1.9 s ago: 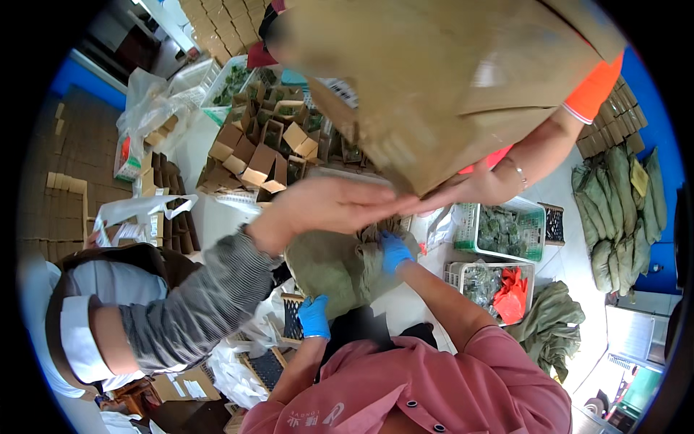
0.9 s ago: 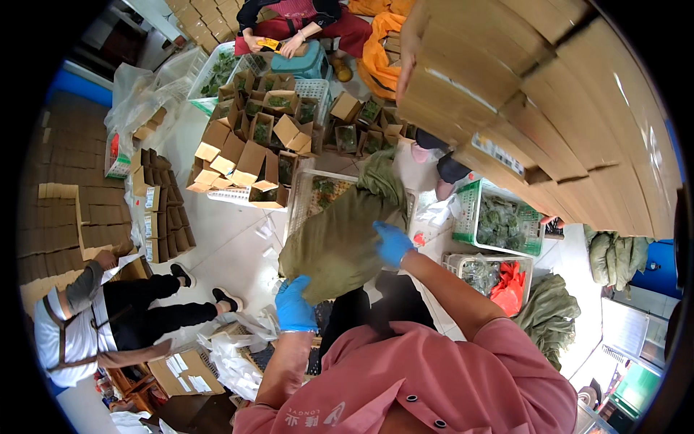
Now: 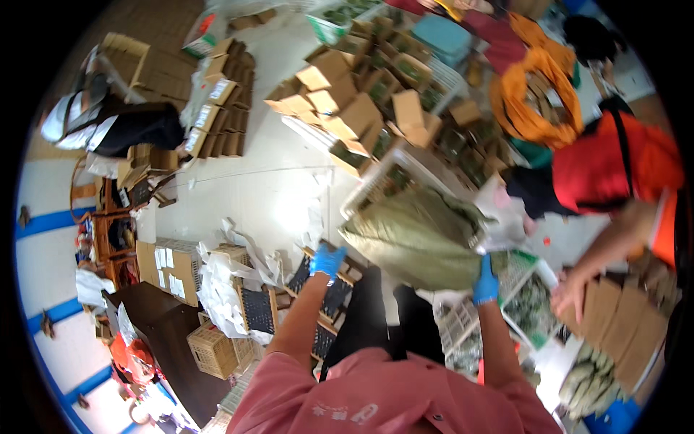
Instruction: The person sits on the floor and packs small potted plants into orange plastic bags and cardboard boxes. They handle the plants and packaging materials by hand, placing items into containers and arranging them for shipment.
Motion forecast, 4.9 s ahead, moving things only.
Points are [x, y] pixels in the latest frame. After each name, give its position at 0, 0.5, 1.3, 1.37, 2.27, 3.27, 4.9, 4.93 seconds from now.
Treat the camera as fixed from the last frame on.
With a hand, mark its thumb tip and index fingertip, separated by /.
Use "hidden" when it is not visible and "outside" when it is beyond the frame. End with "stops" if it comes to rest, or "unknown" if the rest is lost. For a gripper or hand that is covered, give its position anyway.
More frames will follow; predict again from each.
green woven sack: [418, 237] [423, 230] [438, 235] [442, 236] hidden [477, 306] [460, 433] [460, 433]
left hand: [347, 245]/[330, 241] [354, 231]/[347, 220] [352, 254]/[354, 258] [347, 255]/[351, 257] [103, 152]/[120, 103] [464, 328]/[480, 314] [362, 315]/[357, 307] [350, 309]/[345, 301]
right hand: [484, 259]/[486, 256] [480, 268]/[479, 266] [501, 258]/[507, 250] [514, 260]/[520, 251] unknown

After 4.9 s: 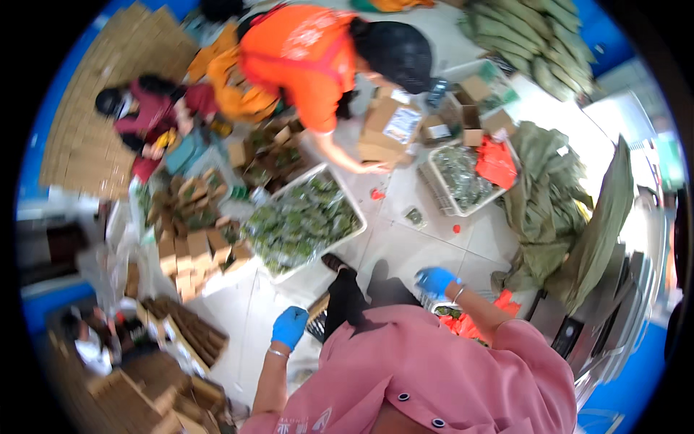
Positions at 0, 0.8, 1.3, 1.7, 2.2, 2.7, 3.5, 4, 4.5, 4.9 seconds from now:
folding stool with black woven seat: [318, 320] [318, 320] [318, 320] [320, 311] [344, 324] [340, 309] [333, 288] stops
left hand: [306, 314]/[303, 316] [298, 335]/[301, 337] [267, 306]/[269, 306] [288, 292]/[290, 291] [304, 257]/[303, 247] [288, 259]/[287, 249] [275, 249]/[275, 246] [268, 234]/[251, 224] [292, 210]/[281, 196] [318, 216]/[310, 200]
right hand: [421, 284]/[422, 278] [400, 276]/[404, 270] [319, 297]/[324, 294] [320, 301]/[325, 297] [332, 298]/[334, 293] [347, 291]/[350, 288] [336, 284]/[337, 279] [295, 258]/[277, 241] [304, 244]/[295, 225] [332, 227]/[325, 207]

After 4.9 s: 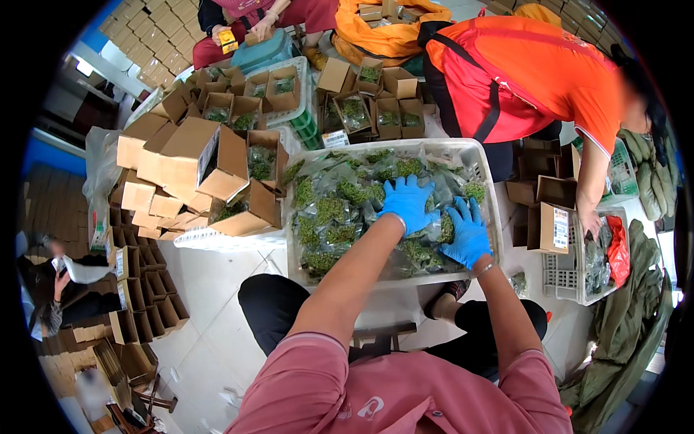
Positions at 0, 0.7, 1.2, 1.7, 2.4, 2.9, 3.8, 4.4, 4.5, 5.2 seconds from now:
small labelled cardboard box: [335, 139] [335, 139] [335, 139] [335, 139] [334, 140] [348, 132] [325, 172] [366, 295] [336, 287] [310, 260]
open cardboard box with a bagged plant: [354, 113] [354, 113] [355, 112] [360, 99] [347, 87] stops
left hand: [435, 217]/[430, 184] [355, 196]/[325, 168] [361, 209]/[329, 177] [359, 213]/[329, 181] [359, 213]/[332, 183] [359, 213]/[332, 182] [311, 194]/[339, 187] [331, 293]/[353, 261] [292, 283]/[323, 260] [269, 251]/[301, 257]
right hand: [445, 246]/[450, 208] [403, 210]/[407, 192] [367, 119]/[378, 119] [373, 109]/[377, 113] [331, 145]/[356, 130] [355, 134]/[364, 115] [350, 151]/[333, 144] [395, 270]/[391, 234] [387, 258]/[384, 226] [352, 138]/[356, 138]

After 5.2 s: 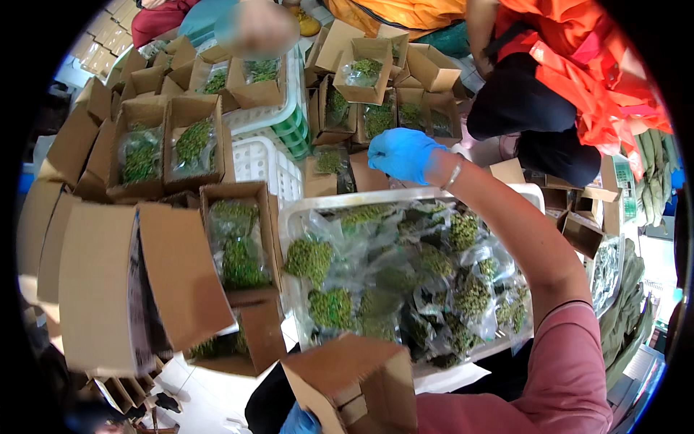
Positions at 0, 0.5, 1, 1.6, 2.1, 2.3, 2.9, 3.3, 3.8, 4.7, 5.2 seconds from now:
small labelled cardboard box: [352, 391] [334, 337] [332, 333] [334, 335] [333, 345] [325, 347] [328, 341] [331, 342] [343, 381] outside outside
green plant in clear bag: [329, 163] [329, 163] [327, 159] [347, 159] [356, 298] [350, 318] [356, 309] [356, 309] hidden hidden hidden
green plant in clear bag: hidden hidden hidden hidden [344, 166] [344, 166] [344, 166] [342, 168] [338, 160] outside outside
left hand: [303, 407]/[330, 372] [321, 312]/[331, 299] [314, 305]/[326, 296] [311, 306]/[323, 297] [313, 309]/[324, 296] [314, 312]/[325, 298] [311, 311]/[322, 300] [312, 310]/[324, 299] [304, 375]/[318, 347] outside/[349, 422] outside/[358, 432]
right hand: [377, 161]/[381, 156] [363, 169]/[364, 162] [345, 174]/[336, 150] [362, 165]/[370, 158] [390, 278]/[390, 272] [374, 302]/[380, 294] [361, 171]/[358, 168] [361, 166]/[360, 165] [372, 140]/[362, 121] outside [438, 429]/[432, 401]

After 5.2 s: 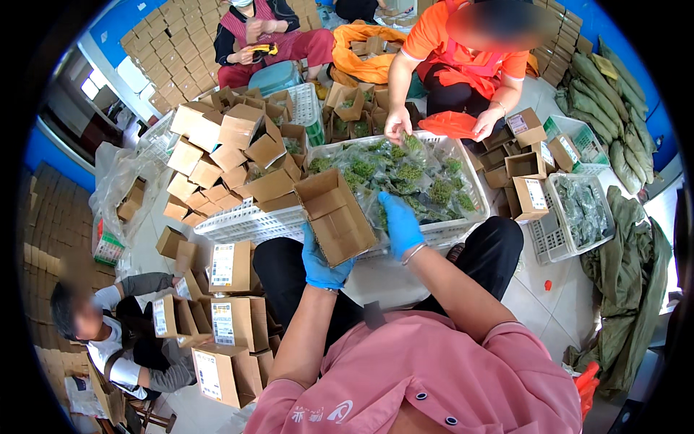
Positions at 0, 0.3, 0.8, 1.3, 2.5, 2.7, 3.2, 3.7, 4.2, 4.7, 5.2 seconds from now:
small labelled cardboard box: [335, 217] [334, 222] [343, 225] [338, 226] [318, 146] [319, 124] [306, 103] hidden hidden hidden hidden
green plant in clear bag: [380, 217] [383, 208] [351, 202] hidden hidden hidden hidden hidden hidden hidden hidden
taped cardboard box with label: hidden hidden hidden hidden [222, 216] [222, 216] [222, 216] [222, 216] [221, 221] [251, 169] [442, 247]
left hand: [309, 223]/[331, 207] [305, 225]/[327, 212] [325, 222]/[339, 212] [320, 225]/[335, 215] [307, 160]/[317, 154] [303, 152]/[317, 149] [328, 166]/[338, 161] [333, 204]/[329, 182] [300, 218]/[295, 196] [276, 235]/[285, 222] [397, 254]/[393, 242]
right hand: [380, 194]/[378, 193] [391, 184]/[390, 181] [356, 193]/[362, 175] [339, 201]/[347, 192] [327, 151]/[331, 144] [333, 115]/[335, 119] [302, 111]/[306, 108] [296, 135]/[292, 140] [232, 219]/[234, 220] [286, 176]/[279, 176] [422, 271]/[423, 273]

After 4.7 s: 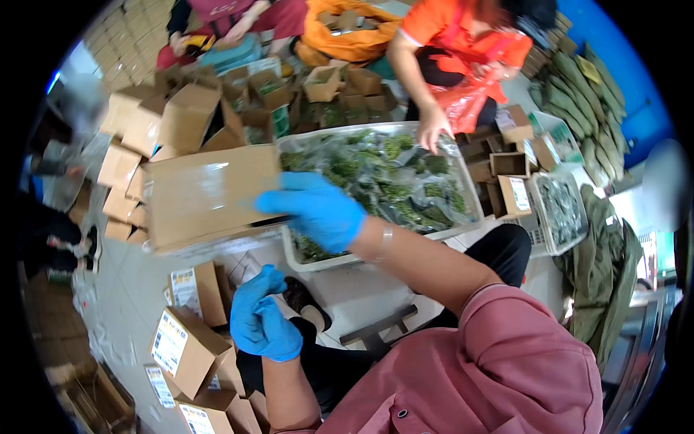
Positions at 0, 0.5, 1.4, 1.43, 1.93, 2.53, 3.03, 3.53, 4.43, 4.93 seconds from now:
taped cardboard box with label: [215, 199] [450, 274] [360, 283] [358, 283] hidden hidden [389, 291] stops
bunch of orange plastic bags: [569, 381] [569, 381] [569, 381] [569, 381] [569, 381] [569, 381] [569, 381] [569, 381] [546, 391] [560, 391]
left hand: [263, 294]/[271, 272] [402, 284]/[390, 263] [343, 279]/[337, 273] [343, 280]/[336, 274] [383, 288]/[376, 275] [424, 245]/[416, 229] [409, 239]/[401, 230] [412, 240]/[405, 235] [405, 234]/[396, 220] [408, 239]/[401, 225]
right hand: [268, 203]/[254, 197] [431, 304]/[429, 302] [407, 320]/[409, 317] [408, 320]/[409, 317] [419, 313]/[411, 287] [528, 300]/[537, 277] [533, 303]/[544, 290] [574, 316]/[575, 309] [520, 391]/[521, 399] [567, 410]/[566, 405]

